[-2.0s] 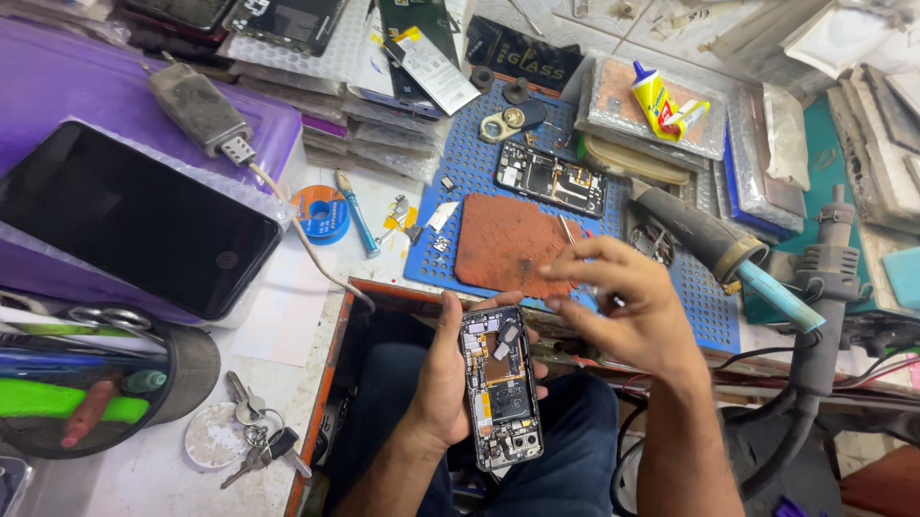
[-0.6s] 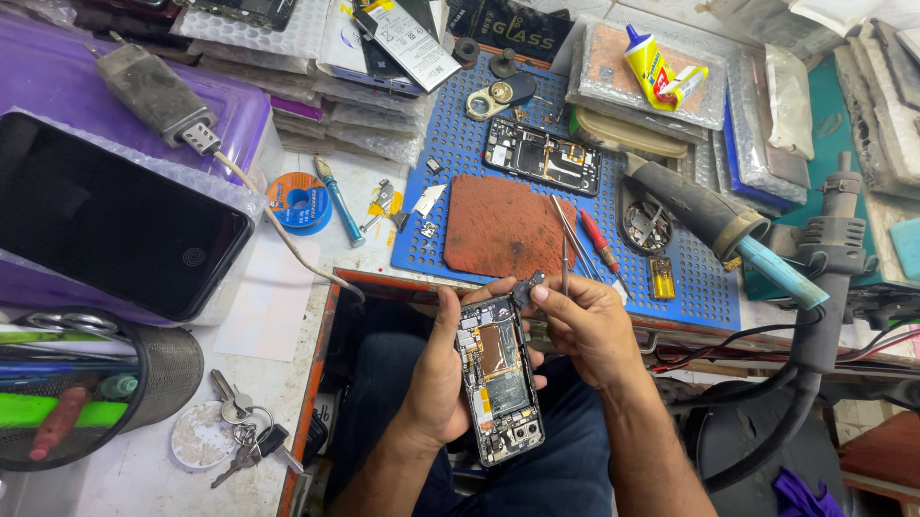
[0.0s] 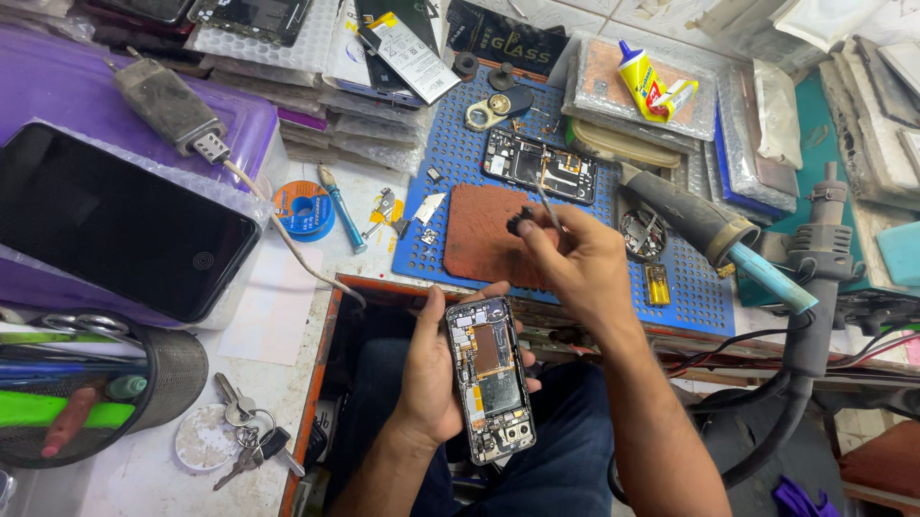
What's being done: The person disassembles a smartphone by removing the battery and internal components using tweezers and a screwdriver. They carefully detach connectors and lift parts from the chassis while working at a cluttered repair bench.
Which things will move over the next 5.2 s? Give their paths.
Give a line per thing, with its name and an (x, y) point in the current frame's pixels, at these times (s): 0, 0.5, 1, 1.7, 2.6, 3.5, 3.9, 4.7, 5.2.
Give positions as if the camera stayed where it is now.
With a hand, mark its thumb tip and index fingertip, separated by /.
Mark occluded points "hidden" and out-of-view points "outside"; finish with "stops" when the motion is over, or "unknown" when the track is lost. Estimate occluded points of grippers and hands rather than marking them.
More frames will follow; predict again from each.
opened smartphone with battery and copper flex cable: (490, 379) (481, 377) (493, 391) (466, 337) (453, 331) (462, 339) stops
small black and silver speaker module: (520, 221) (472, 202) stops
thin metal pry tool: (552, 215) (502, 202) (537, 288) (574, 348) (528, 390) (501, 386) (498, 396) (592, 353) (568, 365)
left hand: (429, 292)/(505, 284) (433, 295)/(499, 279) (452, 297)/(532, 311) (449, 418)/(423, 286) (381, 330)/(484, 285) (400, 321)/(497, 299) (395, 314)/(496, 296) (389, 308)/(485, 284) (391, 323)/(499, 292)
right hand: (528, 231)/(532, 228) (494, 215)/(492, 199) (526, 317)/(505, 314) (555, 355)/(536, 351) (524, 396)/(506, 372) (511, 398)/(506, 372) (513, 405)/(501, 379) (576, 365)/(569, 353) (556, 383)/(544, 369)

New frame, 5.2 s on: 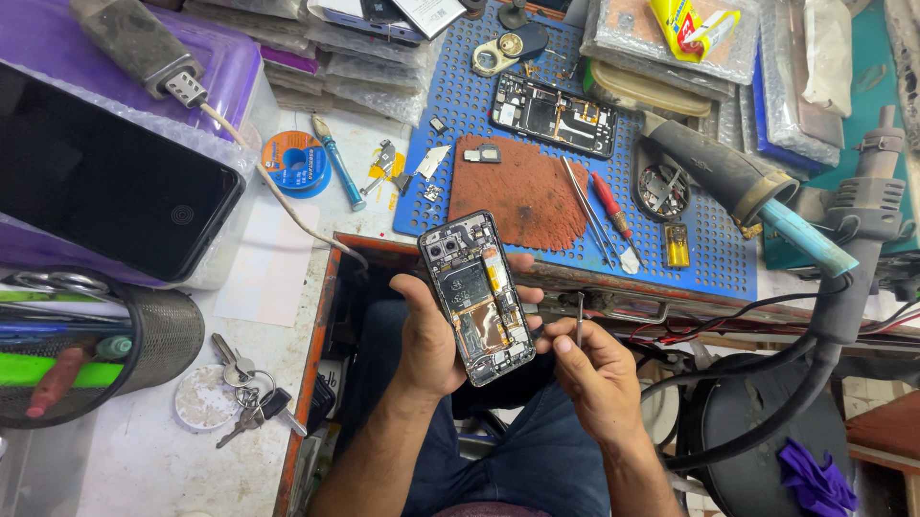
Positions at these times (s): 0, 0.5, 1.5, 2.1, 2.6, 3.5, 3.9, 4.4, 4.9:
thin metal pry tool: (579, 326) (569, 336) (543, 364) (530, 364) (537, 367) (547, 384) (549, 380) (537, 382) (504, 399)
left hand: (394, 282)/(509, 249) (396, 288)/(515, 258) (411, 297)/(509, 253) (425, 298)/(520, 270) (411, 278)/(510, 256) (406, 289)/(507, 252) (406, 295)/(514, 263) (416, 303)/(521, 268) (418, 301)/(519, 266)
right hand: (566, 344)/(553, 330) (549, 354)/(541, 339) (527, 375)/(532, 357) (528, 382)/(526, 357) (527, 386)/(533, 364) (522, 388)/(535, 328) (520, 392)/(547, 317) (505, 400)/(520, 313) (481, 409)/(501, 318)

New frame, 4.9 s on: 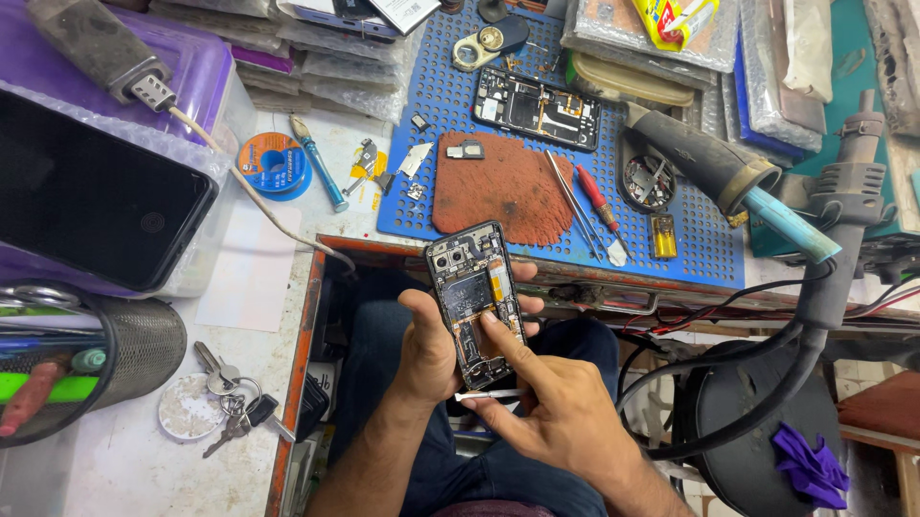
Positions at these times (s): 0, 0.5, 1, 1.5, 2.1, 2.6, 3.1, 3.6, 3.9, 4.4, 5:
opened smartphone with battery and copper flex cable: (476, 306) (477, 306) (477, 302) (462, 299) (456, 295) (460, 303) stops
thin metal pry tool: (494, 393) (627, 330) (633, 279) (533, 192) (532, 205) stops
silver metal tweezers: (574, 205) (574, 205) (574, 205) (574, 205) (574, 205) (610, 210) (634, 342) (598, 388) (590, 388) (592, 379) (585, 400)
left hand: (404, 298)/(507, 260) (393, 272)/(505, 251) (391, 265)/(498, 242) (381, 269)/(480, 237) (380, 267)/(475, 241) (386, 266)/(481, 246) (384, 262)/(476, 242) (384, 265)/(479, 244) (387, 268)/(483, 247) (389, 266)/(488, 249) (391, 268)/(488, 253)
right hand: (472, 405)/(490, 313) (606, 343)/(596, 292) (629, 299)/(615, 266) (543, 212)/(543, 191) (639, 185)/(647, 169) (594, 223)/(608, 194) (609, 349)/(623, 325) (548, 385)/(575, 364) (539, 386)/(567, 364) (544, 384)/(569, 357) (535, 388)/(566, 370)

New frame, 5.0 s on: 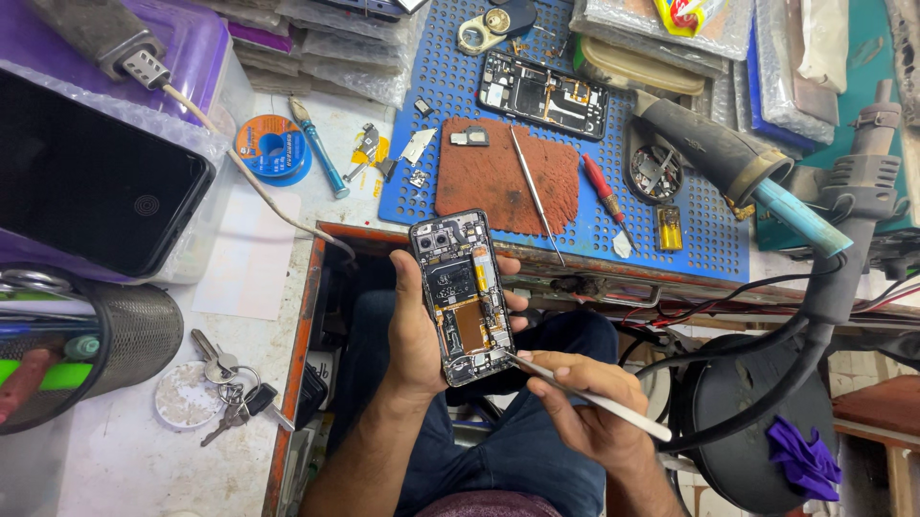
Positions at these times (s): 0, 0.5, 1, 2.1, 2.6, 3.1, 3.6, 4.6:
opened smartphone with battery and copper flex cable: (461, 297) (462, 299) (463, 302) (459, 303) (463, 304) (473, 299) (474, 302) (479, 306)
silver metal tweezers: (589, 396) (591, 418) (592, 386) (583, 429) (563, 440) (574, 439) stops
left hand: (389, 258)/(489, 244) (387, 254)/(486, 241) (392, 263)/(494, 254) (385, 271)/(486, 253) (385, 261)/(484, 247) (502, 295)/(486, 261) (512, 311)/(455, 247) (544, 335)/(405, 231)
right hand: (535, 382)/(567, 365) (540, 394)/(571, 385) (544, 388)/(567, 365) (531, 402)/(567, 402) (523, 404)/(561, 421) (534, 402)/(565, 417) stops

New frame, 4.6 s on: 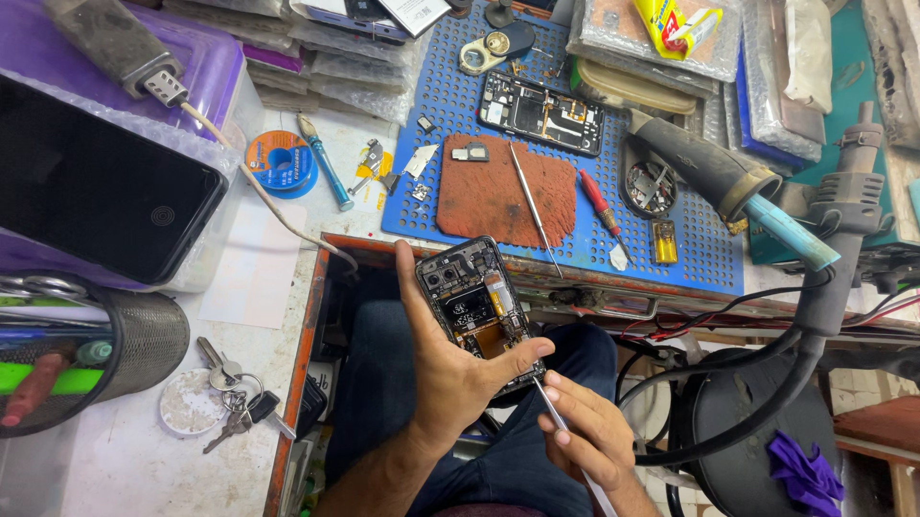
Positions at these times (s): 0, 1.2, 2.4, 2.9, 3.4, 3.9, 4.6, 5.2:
opened smartphone with battery and copper flex cable: (479, 316) (486, 314) (484, 331) (487, 333) (491, 336) stops
silver metal tweezers: (576, 447) (615, 423) (547, 389) (542, 383) (559, 389) (549, 390) (544, 381) (567, 377)
left hand: (542, 344)/(407, 243) (517, 327)/(421, 245) (437, 310)/(437, 253) (440, 312)/(446, 256) (439, 316)/(451, 256) (447, 325)/(452, 260) (456, 330)/(459, 264) (441, 321)/(464, 257)
right hand: (539, 410)/(570, 426) (574, 407)/(601, 401) (530, 377)/(533, 348) (527, 375)/(530, 347) (541, 378)/(545, 349) (534, 380)/(540, 351) (529, 372)/(536, 346) (553, 375)/(559, 343)

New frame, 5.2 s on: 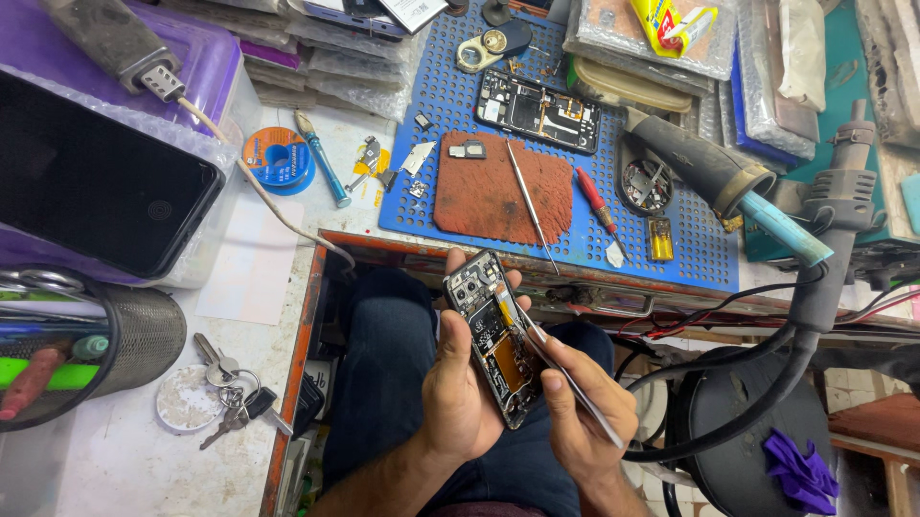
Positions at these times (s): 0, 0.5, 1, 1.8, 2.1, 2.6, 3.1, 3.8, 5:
opened smartphone with battery and copper flex cable: (496, 337) (508, 344) (510, 363) (514, 369) (519, 369) (522, 375) (527, 380) (530, 381) (522, 376)
silver metal tweezers: (566, 375) (644, 347) (654, 347) (655, 347) (660, 341) (648, 302) (652, 293) (662, 301) (664, 325)
left hand: (441, 318)/(464, 255) (447, 301)/(490, 249) (504, 313)/(539, 314) (518, 322)/(548, 321) (525, 330)/(547, 316) (528, 335)/(546, 306) (531, 341)/(547, 295) (528, 342)/(548, 296) (518, 331)/(537, 287)
right hand: (552, 372)/(558, 341) (632, 346)/(633, 330) (622, 348)/(623, 332) (630, 347)/(630, 329) (636, 336)/(638, 316) (624, 316)/(639, 287) (618, 302)/(630, 276) (629, 313)/(642, 287) (629, 328)/(654, 300)

